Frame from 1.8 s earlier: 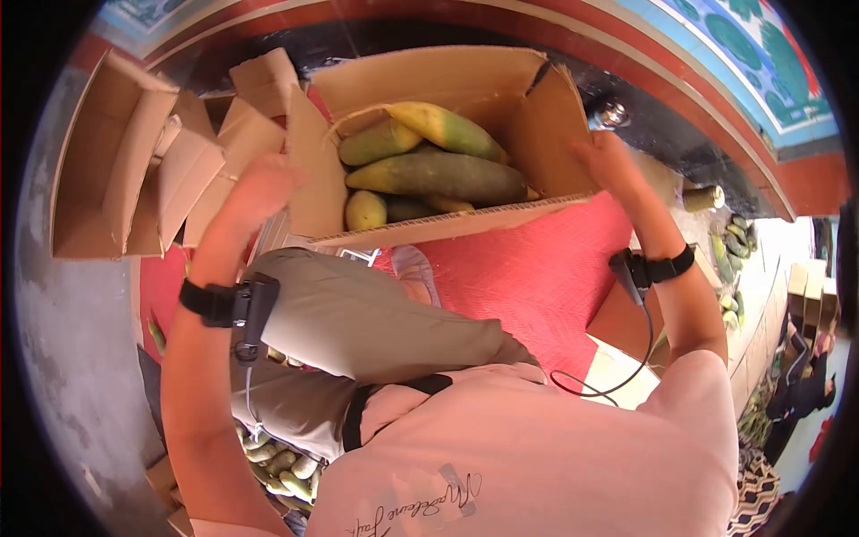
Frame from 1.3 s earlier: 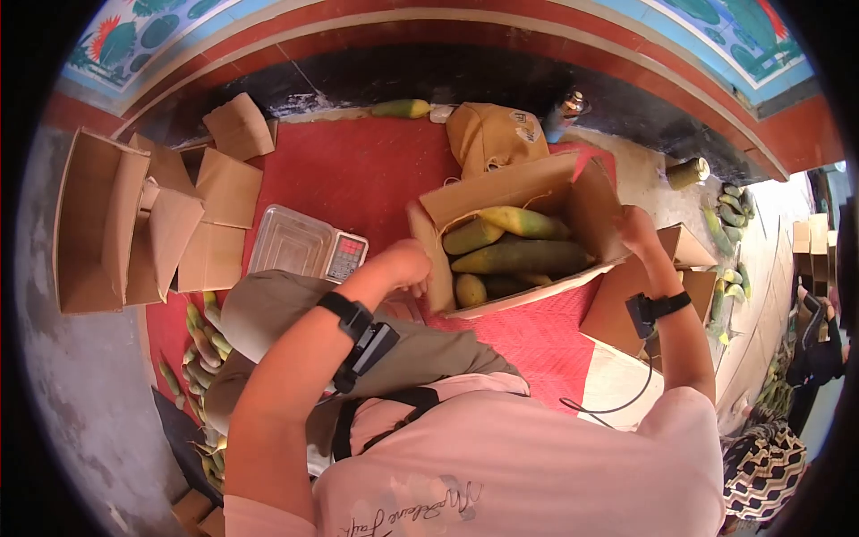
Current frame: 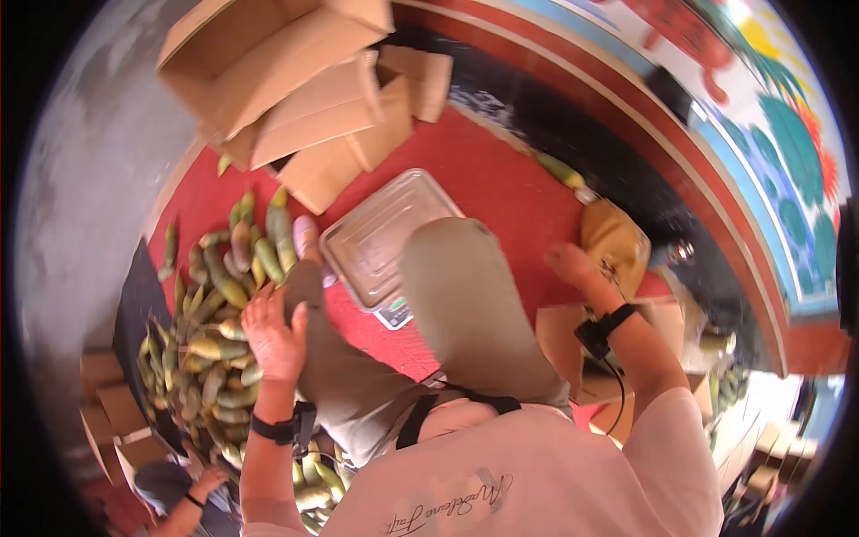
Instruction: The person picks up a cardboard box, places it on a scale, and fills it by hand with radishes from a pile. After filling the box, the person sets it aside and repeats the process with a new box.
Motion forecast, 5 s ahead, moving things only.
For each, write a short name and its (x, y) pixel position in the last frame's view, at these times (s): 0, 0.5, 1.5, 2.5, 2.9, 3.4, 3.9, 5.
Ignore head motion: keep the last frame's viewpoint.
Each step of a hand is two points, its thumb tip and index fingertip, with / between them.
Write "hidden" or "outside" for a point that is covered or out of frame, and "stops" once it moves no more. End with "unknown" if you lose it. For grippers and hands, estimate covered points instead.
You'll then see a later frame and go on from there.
open cardboard box: (268, 54) (268, 54) (268, 54) (249, 45) (305, 24) (389, 201) (392, 220) (364, 216)
left hand: (301, 308)/(282, 288) (290, 315)/(269, 300) (301, 319)/(276, 306) (277, 334)/(257, 326) (276, 335)/(256, 329) (276, 338)/(257, 332) (276, 336)/(258, 328) (280, 330)/(267, 327)
right hand: (548, 265)/(553, 264) (559, 327)/(560, 314) (579, 292)/(588, 283) outside outside (388, 82)/(380, 63) (349, 159)/(341, 148) (258, 305)/(248, 298)

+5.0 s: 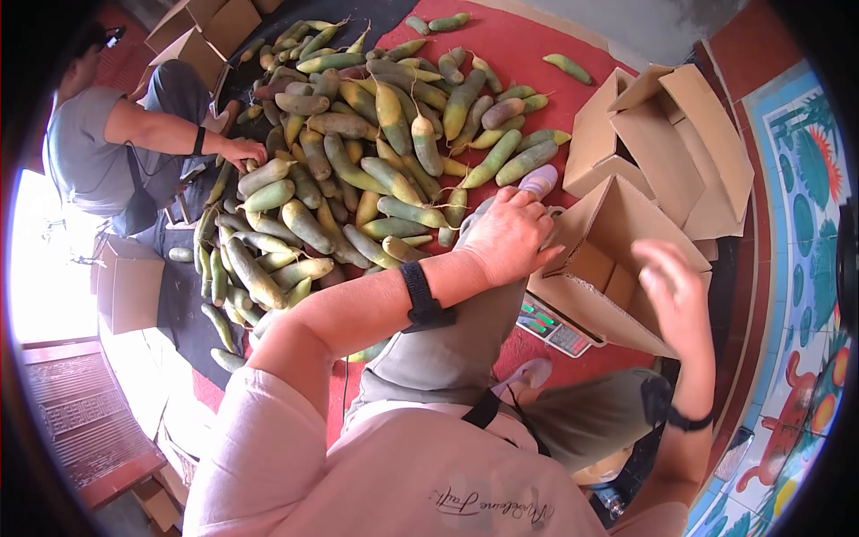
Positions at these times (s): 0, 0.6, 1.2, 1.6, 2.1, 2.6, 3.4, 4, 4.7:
left hand: (551, 250)/(542, 229) (558, 256)/(548, 232) (559, 259)/(550, 234) (561, 258)/(550, 236) (561, 260)/(549, 235) (563, 267)/(554, 237) (382, 257)/(368, 250) (335, 319)/(327, 300) (327, 334)/(312, 314)
right hand: (649, 275)/(642, 253) outside unknown

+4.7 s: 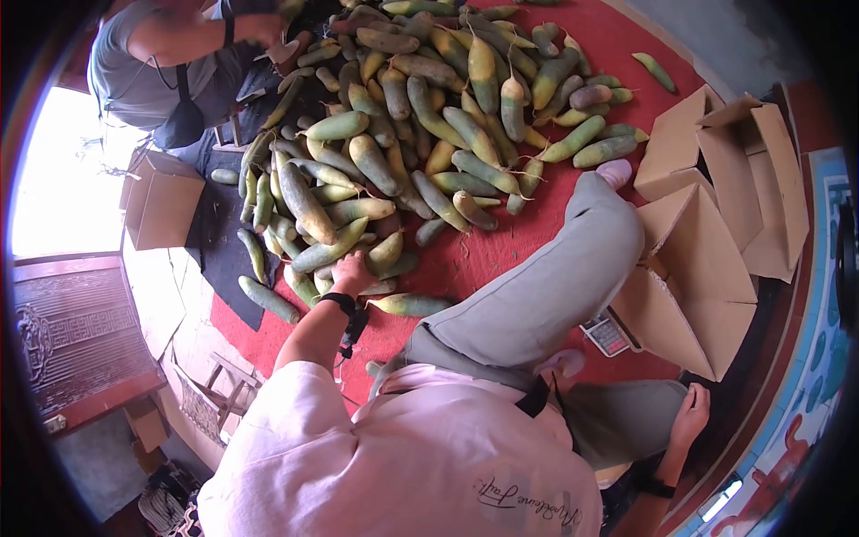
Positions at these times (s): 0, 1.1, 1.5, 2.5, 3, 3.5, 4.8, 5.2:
green radish: (381, 254) (595, 375) (734, 302) hidden hidden hidden hidden hidden
yellow-green radish: (475, 211) (475, 211) (475, 211) (475, 211) (475, 211) (478, 215) (683, 319) (704, 318)
left hand: (373, 280)/(360, 256) (597, 391)/(606, 353) (624, 278)/(623, 277) (623, 275)/(624, 289) (456, 188)/(458, 190) (470, 196)/(464, 191) (590, 253)/(599, 243) (420, 206)/(427, 214)
right hand: (694, 389)/(695, 385) (620, 419)/(658, 359) (749, 341)/(754, 326) (697, 321)/(690, 316) (720, 382)/(725, 374) (704, 388)/(707, 381) (743, 361)/(736, 344) (723, 323)/(725, 326)

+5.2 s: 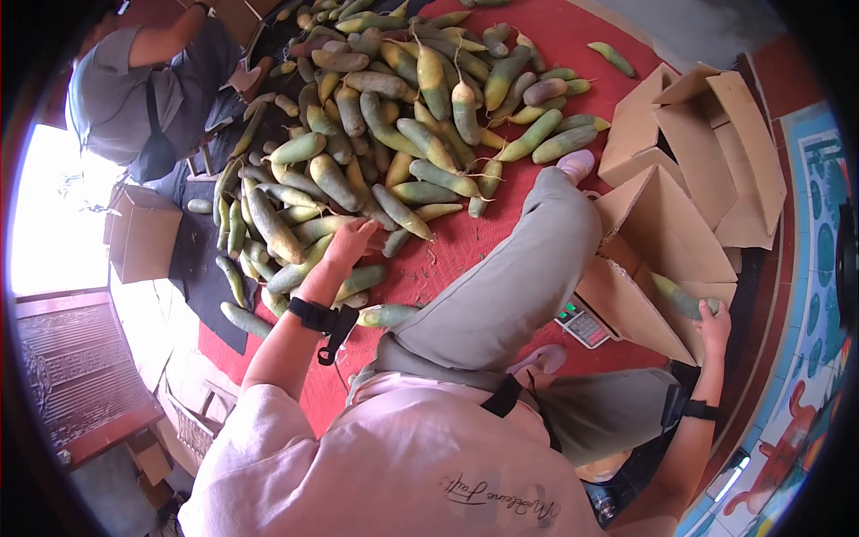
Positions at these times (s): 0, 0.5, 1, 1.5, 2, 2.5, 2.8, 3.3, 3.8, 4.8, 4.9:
yellow-green radish: (682, 298) (640, 266) hidden hidden hidden hidden hidden hidden hidden hidden hidden
plump gray-green radish: (336, 183) (336, 183) (332, 174) (348, 182) (419, 190) (530, 364) (541, 393) (622, 385) (717, 305) hidden hidden
left hand: (373, 218)/(383, 225) (345, 237)/(342, 235) (353, 193)/(330, 193) (357, 183)/(359, 189) (391, 218)/(411, 222) (477, 373)/(502, 336) (495, 393)/(518, 359) (552, 348)/(568, 332) (447, 233)/(463, 233) (353, 264)/(353, 265) (347, 255)/(346, 253)
right hand: (703, 301)/(706, 303) (676, 299)/(675, 293) (701, 336)/(699, 330) (699, 344)/(697, 339) (681, 335)/(683, 321) (606, 386)/(640, 341) (593, 405)/(621, 372) (687, 408)/(690, 411) (751, 318)/(747, 337) (684, 303)/(683, 313) (687, 308)/(686, 319)

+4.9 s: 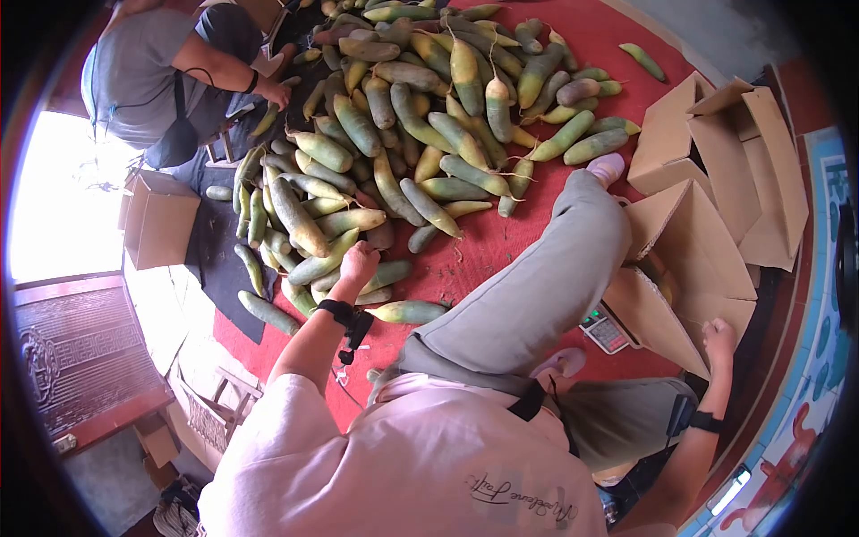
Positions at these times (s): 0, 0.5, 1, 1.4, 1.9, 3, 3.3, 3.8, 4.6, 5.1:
long yellow-green radish: (323, 259) (323, 259) (323, 259) (323, 259) (313, 268) (319, 243) (391, 215) (591, 359) (749, 320) (685, 279)
left hand: (374, 250)/(372, 248) (363, 244)/(350, 231) (357, 247)/(349, 234) (357, 265)/(347, 247) (349, 263)/(350, 252) (362, 257)/(361, 234) (361, 211)/(358, 188) (474, 306)/(493, 244) (474, 246)/(485, 245) (421, 261)/(419, 263)
right hand: (708, 323)/(706, 334) (733, 369)/(731, 377) (717, 383)/(714, 389) (710, 381)/(709, 386) (709, 381)/(708, 384) (709, 381)/(708, 385) (715, 386)/(713, 387) (625, 391)/(692, 345) (736, 373)/(759, 357) (700, 306)/(713, 300)

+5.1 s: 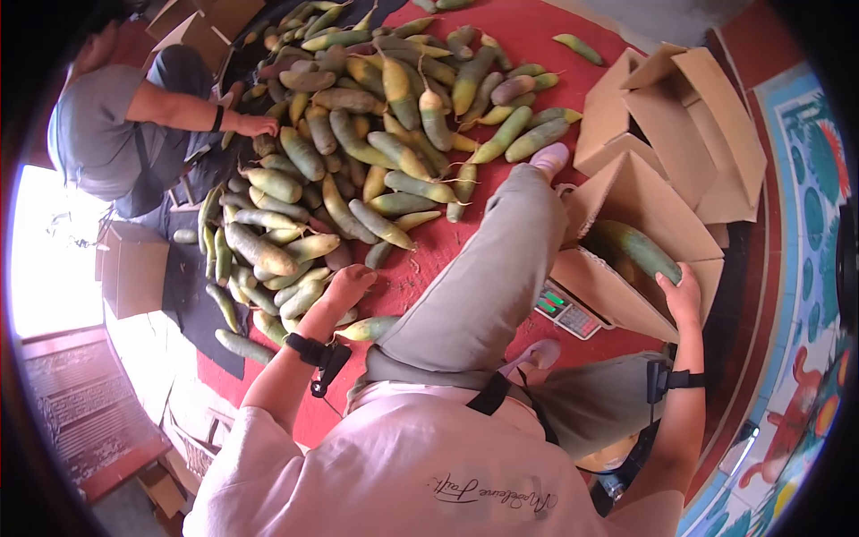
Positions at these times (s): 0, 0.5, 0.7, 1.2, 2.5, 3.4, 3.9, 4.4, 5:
long yellow-green radish: (636, 250) (616, 244) (616, 244) hidden hidden hidden hidden hidden hidden
large pale radish: (260, 250) (260, 250) (260, 250) (250, 247) (234, 235) (233, 244) stops
green radish with yellow tip: (340, 297) (340, 297) (340, 297) (340, 297) (340, 297) (340, 297) (340, 297) (346, 293) (347, 235)
left hand: (373, 276)/(373, 278) (347, 290)/(345, 289) (339, 295)/(337, 291) (295, 273)/(293, 256) (232, 236)/(225, 227) (318, 274)/(315, 265) (308, 329)/(303, 323) (337, 315)/(326, 327) (295, 259)/(291, 296)
right hand: (661, 274)/(675, 266) (662, 280)/(662, 271) (667, 289)/(668, 282) (686, 329)/(689, 321) (687, 340)/(693, 330) (684, 343)/(689, 334) (685, 344)/(691, 335) (687, 345)/(692, 335) (695, 346)/(700, 335)

